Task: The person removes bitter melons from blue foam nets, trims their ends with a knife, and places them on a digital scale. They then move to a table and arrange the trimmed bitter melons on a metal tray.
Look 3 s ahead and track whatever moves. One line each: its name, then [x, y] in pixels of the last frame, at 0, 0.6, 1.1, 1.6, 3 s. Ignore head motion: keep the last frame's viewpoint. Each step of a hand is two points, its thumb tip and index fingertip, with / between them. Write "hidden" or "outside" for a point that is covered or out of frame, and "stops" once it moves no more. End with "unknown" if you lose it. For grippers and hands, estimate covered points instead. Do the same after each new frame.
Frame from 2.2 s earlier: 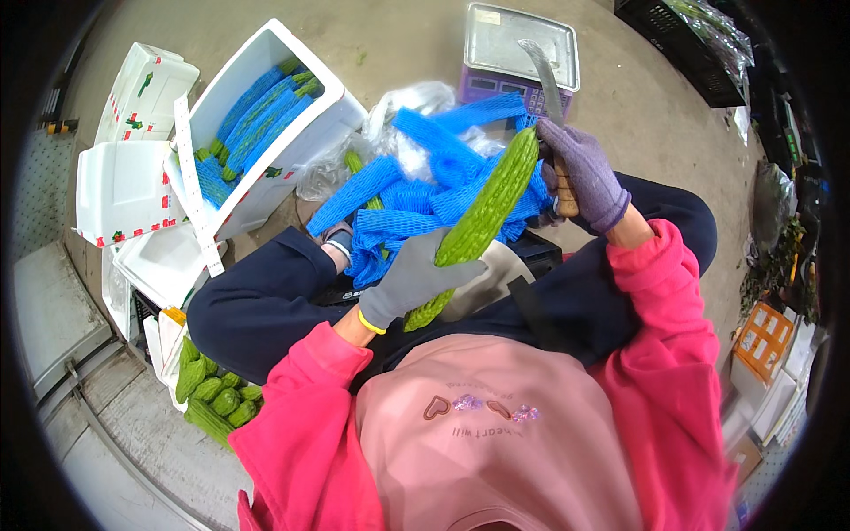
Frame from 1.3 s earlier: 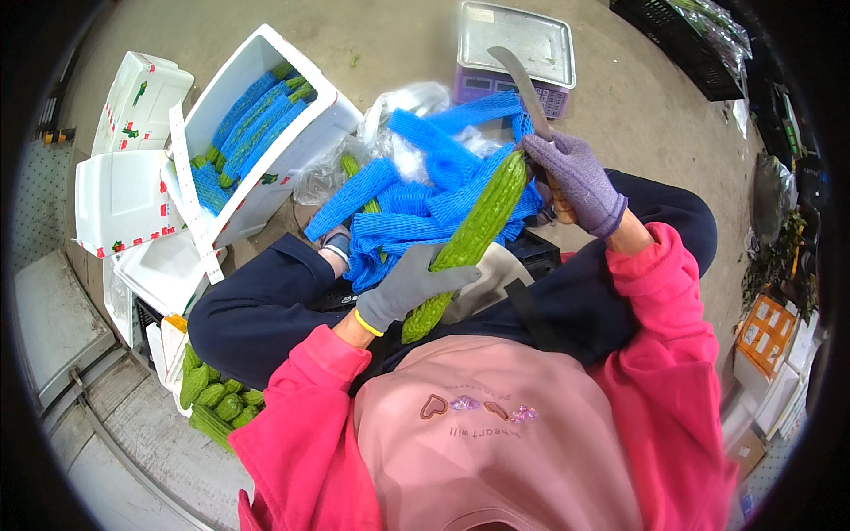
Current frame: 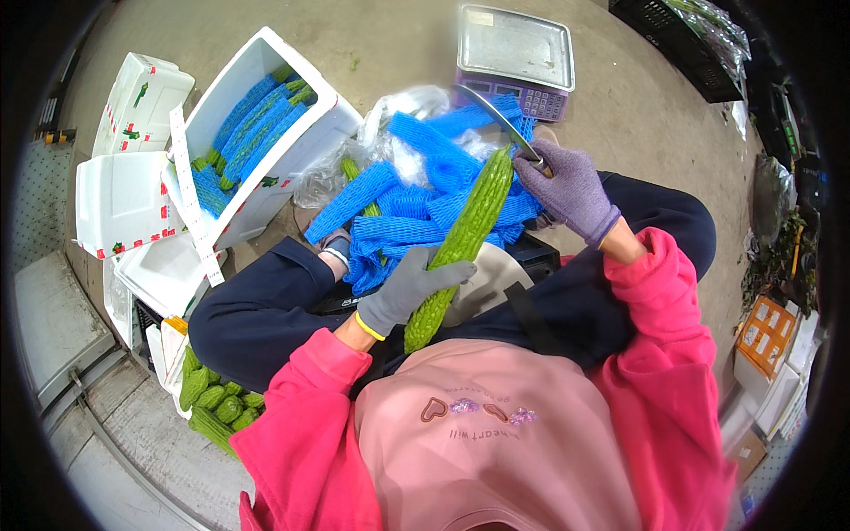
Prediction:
curved knife with wooden handle: [515, 135] [515, 138] [515, 137] [514, 138] [500, 162]
left hand: [468, 270]/[465, 275] [466, 270]/[465, 275] [466, 270]/[465, 276] [466, 270]/[465, 277] [446, 279]/[458, 288]
right hand: [515, 164]/[525, 162] [515, 165]/[520, 158] [514, 166]/[518, 157] [515, 167]/[517, 157] [523, 185]/[518, 167]

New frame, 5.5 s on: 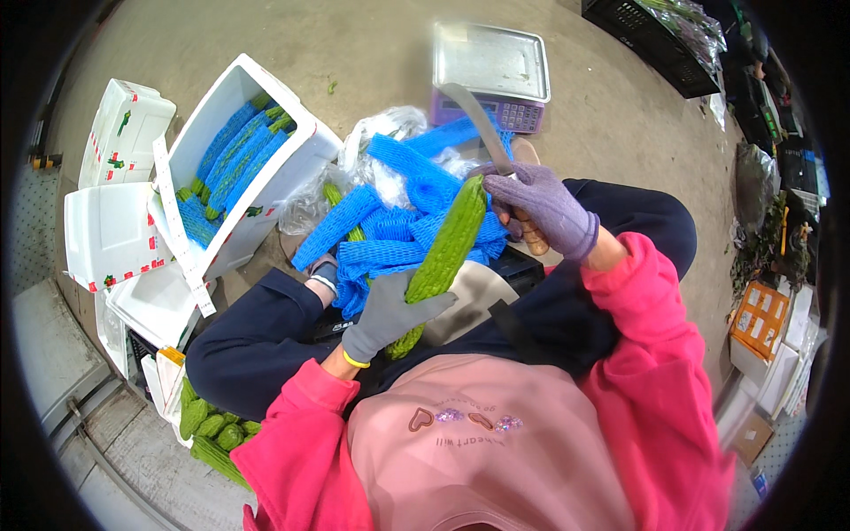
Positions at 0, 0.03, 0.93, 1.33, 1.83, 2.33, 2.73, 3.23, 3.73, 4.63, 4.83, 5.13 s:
curved knife with wooden handle: [498, 155] [498, 156] [520, 144] [521, 144] [519, 147] [515, 152] [512, 153] [517, 151] stops
slender green bitter melon: [442, 262] [442, 262] [443, 262] [401, 252] [394, 263] [396, 264] [392, 257] [400, 263] [423, 278] [411, 266] stops
left hand: [450, 300]/[438, 288] [451, 300]/[438, 289] [440, 293]/[438, 281] [405, 246]/[415, 257] [383, 228]/[410, 246] [379, 223]/[405, 239] [385, 230]/[397, 236] [392, 233]/[408, 244] [433, 260]/[436, 276] [423, 256]/[424, 267] stops
right hand: [487, 178]/[486, 196] [485, 178]/[488, 199] [505, 162]/[495, 168] [506, 164]/[496, 170] [503, 167]/[495, 172] stops

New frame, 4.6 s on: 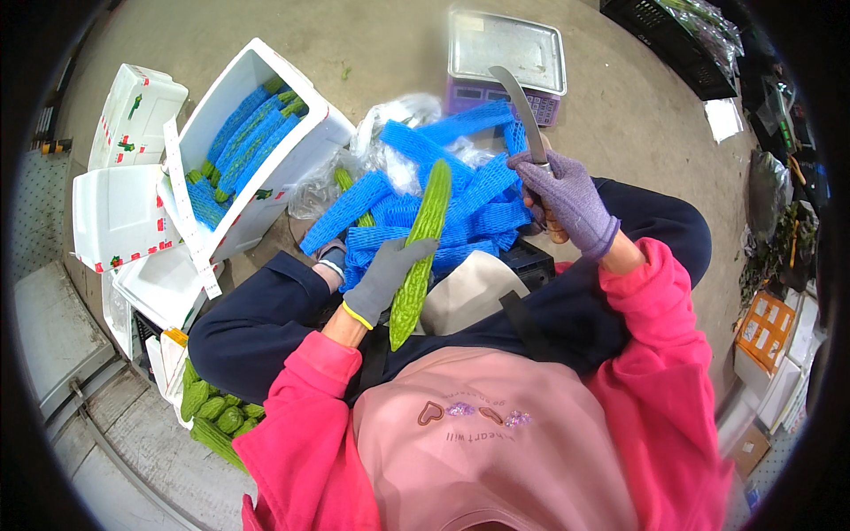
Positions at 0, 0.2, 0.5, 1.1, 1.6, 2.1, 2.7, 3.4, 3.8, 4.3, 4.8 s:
curved knife with wooden handle: [534, 139] [535, 140] [536, 141] [558, 127] [560, 130] [572, 147] [610, 147] [584, 143] [551, 129] [526, 121] [518, 122]
slender green bitter melon: [420, 254] [422, 253] [423, 253] [461, 250] [412, 223] [427, 152] [488, 42] [479, 55] stops
left hand: [433, 244]/[433, 255] [433, 244]/[432, 257] [431, 242]/[436, 259] [448, 298]/[460, 274] [414, 231]/[428, 235] [444, 155]/[439, 156] [492, 62]/[477, 58] [421, 60]/[411, 54] [253, 116]/[246, 123] [233, 162]/[225, 176] [203, 176]/[175, 194]
right hand: [516, 162]/[510, 164] [516, 164]/[511, 165] [518, 162]/[509, 163] [542, 146]/[529, 152] [545, 155]/[533, 159] [557, 171]/[543, 174] [587, 173]/[576, 177] [567, 171]/[557, 180] [534, 161]/[524, 161] [512, 154]/[504, 157] [502, 154]/[498, 158]

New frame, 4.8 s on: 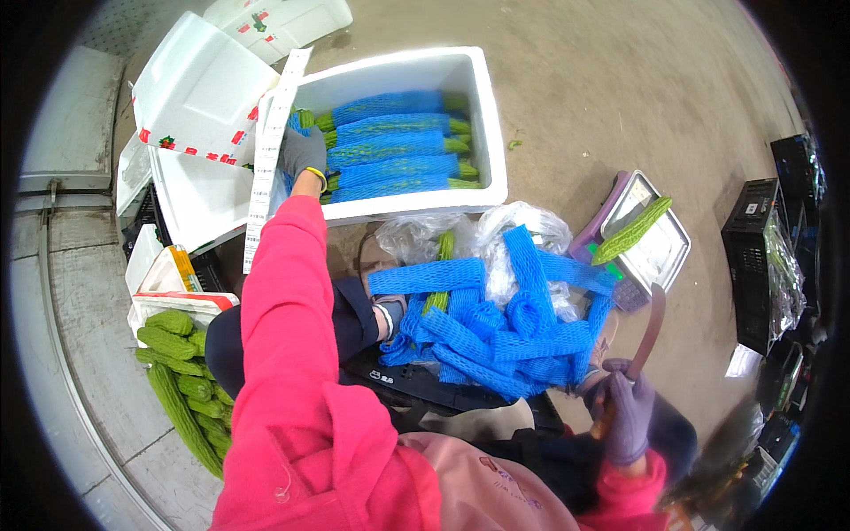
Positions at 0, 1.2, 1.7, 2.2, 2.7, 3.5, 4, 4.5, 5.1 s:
curved knife with wooden handle: [641, 356] [638, 355] [637, 376] [657, 370] [676, 367] [654, 381] [736, 432] [679, 411] [668, 387]
thick green bitter melon: [297, 149] [351, 114] [495, 134] [538, 394] [544, 418] [534, 401] [678, 388] [577, 405] [516, 387]
blue foam net sleeve: [292, 159] [348, 123] [506, 181] [527, 418] [528, 434] [486, 416] [446, 335] [532, 378] [532, 378]
left hand: [315, 124]/[275, 117] [385, 100]/[354, 85] [518, 57]/[508, 30] [599, 385]/[600, 379] [593, 404]/[593, 402] [463, 412]/[473, 413] [424, 311]/[412, 301] [537, 432]/[558, 375] [528, 435]/[540, 399]
right hand: [615, 371]/[606, 366] [610, 374]/[603, 366] [613, 393]/[605, 383] [637, 384]/[625, 379] [656, 370]/[645, 364] [644, 381]/[625, 374] [728, 425]/[718, 410] [672, 414]/[646, 417] [657, 393]/[636, 386]

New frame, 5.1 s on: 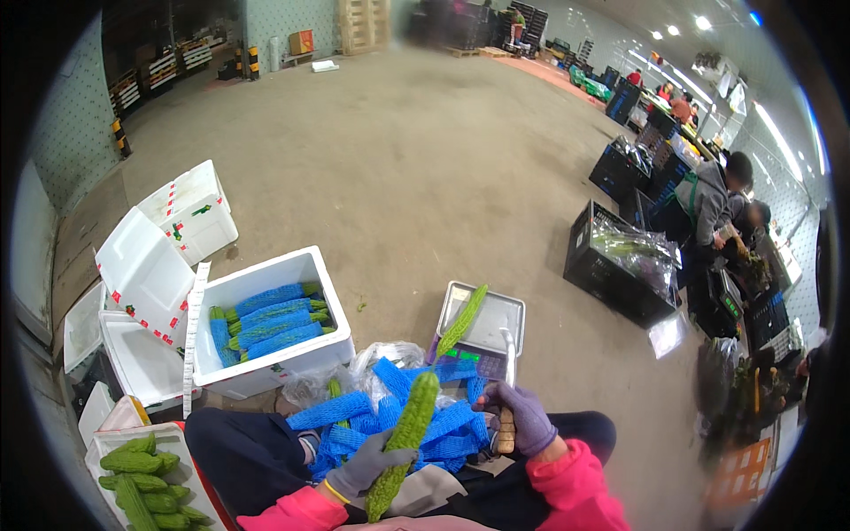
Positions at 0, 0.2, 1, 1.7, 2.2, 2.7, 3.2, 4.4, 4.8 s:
curved knife with wooden handle: [510, 376] [505, 374] [460, 408] [448, 403] [486, 389] [478, 400] [556, 368] [582, 386] [573, 386]
thick green bitter melon: [405, 442] [392, 442] [424, 460] [426, 459] [417, 453] [429, 462] [478, 428] [477, 326] [482, 335]
left hand: [416, 454]/[422, 438] [401, 447]/[417, 445] [417, 480]/[429, 479] [414, 489]/[431, 485] [411, 475]/[427, 474] [432, 479]/[435, 473] [432, 475]/[438, 466] [470, 349]/[468, 353] [467, 367]/[468, 371]
right hand: [500, 383]/[487, 392] [498, 385]/[485, 396] [471, 419]/[469, 409] [469, 415]/[468, 407] [472, 403]/[468, 404] [461, 411]/[451, 417] [541, 372]/[523, 372] [560, 395]/[546, 395] [552, 399]/[538, 396]

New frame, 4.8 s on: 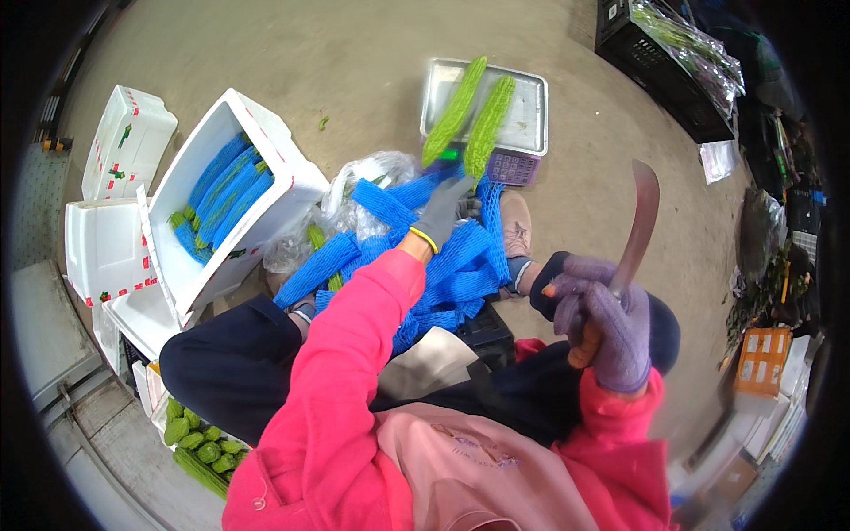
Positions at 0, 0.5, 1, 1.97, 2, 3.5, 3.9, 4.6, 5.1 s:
curved knife with wooden handle: [628, 265] [606, 266] [625, 274] [440, 340] [436, 344] [415, 339] [405, 340] [414, 329] [414, 325]
left hand: [470, 177]/[475, 179] [423, 172]/[432, 170] [402, 163]/[408, 159] [244, 170]/[255, 168] [236, 173]/[247, 173] [203, 217]/[199, 213] [207, 225]/[205, 216] [215, 220]/[206, 217] [216, 221]/[210, 212]
right hand: [592, 284]/[569, 266] [574, 280]/[550, 263] [589, 293]/[563, 270] [438, 365]/[423, 367] [432, 373]/[417, 374] [407, 368]/[404, 369] [395, 366]/[394, 369] [409, 359]/[404, 361] [408, 356]/[404, 356]

